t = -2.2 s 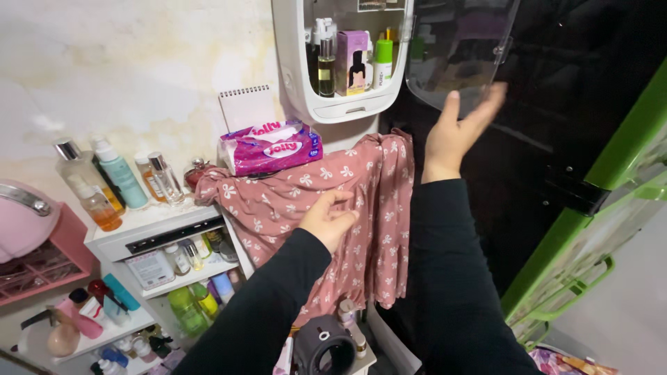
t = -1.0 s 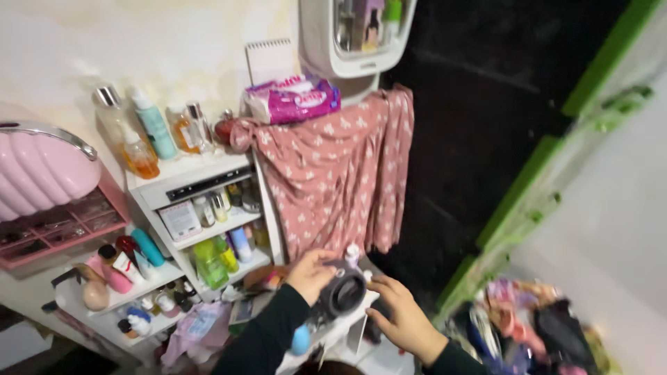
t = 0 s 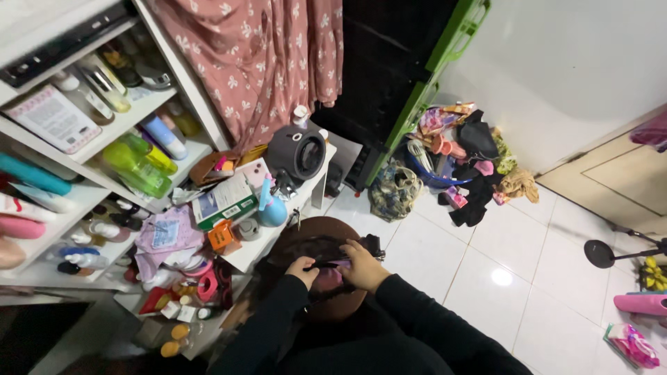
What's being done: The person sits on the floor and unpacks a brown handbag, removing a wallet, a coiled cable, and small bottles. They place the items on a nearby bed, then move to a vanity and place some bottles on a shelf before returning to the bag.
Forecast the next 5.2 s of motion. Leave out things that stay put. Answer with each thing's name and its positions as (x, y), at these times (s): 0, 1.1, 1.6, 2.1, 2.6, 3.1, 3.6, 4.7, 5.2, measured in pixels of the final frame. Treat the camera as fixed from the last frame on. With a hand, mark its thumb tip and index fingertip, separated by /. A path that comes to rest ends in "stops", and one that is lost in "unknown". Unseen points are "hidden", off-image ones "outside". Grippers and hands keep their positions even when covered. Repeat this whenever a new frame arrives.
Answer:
brown translucent handbag: (321, 273) (321, 260) (332, 249) (327, 237) (317, 238) (308, 216) (315, 213) (315, 220) (321, 214)
left hand: (319, 268)/(314, 259) (318, 272)/(313, 266) (329, 233)/(311, 214) (331, 243)/(316, 229) (312, 246)/(307, 238) (324, 234)/(316, 220) (329, 245)/(330, 238) (334, 252)/(328, 248) (342, 247)/(337, 244)
right hand: (341, 270)/(342, 247) (340, 276)/(342, 257) (346, 230)/(354, 198) (363, 227)/(364, 207) (331, 236)/(329, 230) (335, 207)/(331, 190) (336, 193)/(334, 163) (302, 207)/(300, 203) (298, 218)/(295, 210)

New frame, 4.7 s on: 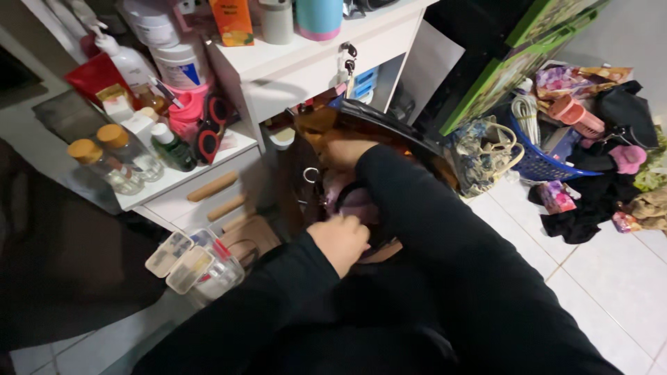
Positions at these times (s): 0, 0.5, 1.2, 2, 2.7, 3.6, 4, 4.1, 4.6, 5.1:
brown translucent handbag: (349, 177) (366, 165) (363, 150) (347, 139) (364, 143) (244, 13) stops
small red and clear bottle with black cap: hidden hidden hidden hidden hidden (345, 85) (358, 103) (371, 105) outside hidden
clear glass perfume bottle with silver cap: hidden hidden hidden hidden hidden (380, 66) (383, 93) (397, 102) (394, 118) outside
left hand: (367, 248)/(356, 239) (390, 245)/(380, 236) (352, 111)/(342, 91) (344, 102)/(337, 88) (352, 115)/(349, 117) (352, 93)/(356, 90) (370, 111)/(373, 97) (382, 109)/(378, 101) outside unknown
right hand: (327, 161)/(326, 155) (315, 178)/(313, 166) (360, 102)/(347, 103) (349, 137)/(351, 129) (374, 134)/(377, 126) (376, 86)/(377, 39) (376, 98)/(373, 64) (385, 102)/(380, 68) (393, 122)/(378, 77) outside

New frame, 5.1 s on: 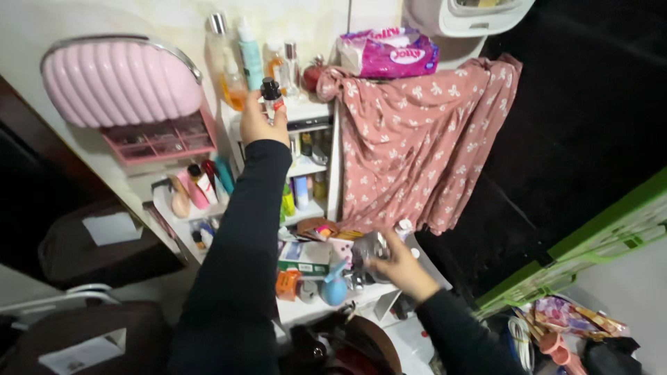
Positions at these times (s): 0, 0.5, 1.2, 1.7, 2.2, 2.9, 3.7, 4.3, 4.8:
small red and clear bottle with black cap: (273, 101) (315, 76) (296, 110) (300, 109) (366, 84) (379, 75) (373, 71) stops
clear glass perfume bottle with silver cap: (375, 253) (367, 94) (337, 92) (332, 90) (315, 73) (339, 62) (331, 62) (324, 63) (297, 42)
left hand: (285, 112)/(265, 97) (319, 88)/(301, 72) (305, 121)/(287, 105) (308, 122)/(293, 106) (323, 104)/(322, 79) (350, 66)/(350, 56) (350, 73)/(353, 68) (350, 76)/(347, 74) (362, 159)/(363, 152)
right hand: (368, 263)/(379, 229) (351, 106)/(375, 73) (333, 104)/(348, 61) (341, 110)/(350, 96) (351, 87)/(362, 81) (368, 78)/(386, 68) (376, 89)/(381, 89) (373, 106)/(377, 105) (394, 158)/(426, 134)

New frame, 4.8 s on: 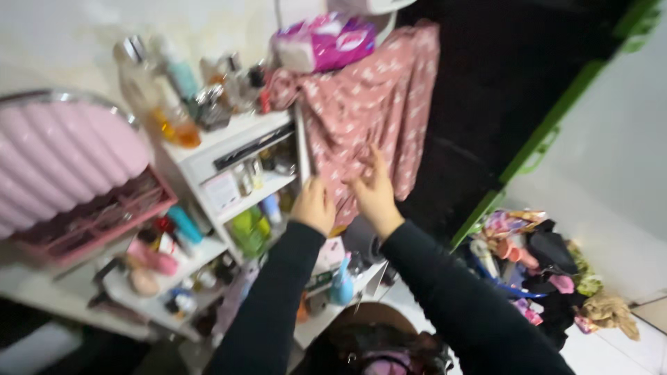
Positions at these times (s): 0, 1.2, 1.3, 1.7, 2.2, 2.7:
brown translucent handbag: (380, 352) (380, 352) (380, 352) outside outside outside
left hand: (328, 192)/(326, 186) (386, 366)/(372, 351) outside/(373, 362) outside outside outside
right hand: (355, 179)/(372, 146) (409, 336)/(404, 314) (411, 347)/(406, 331) outside outside/(420, 374) outside

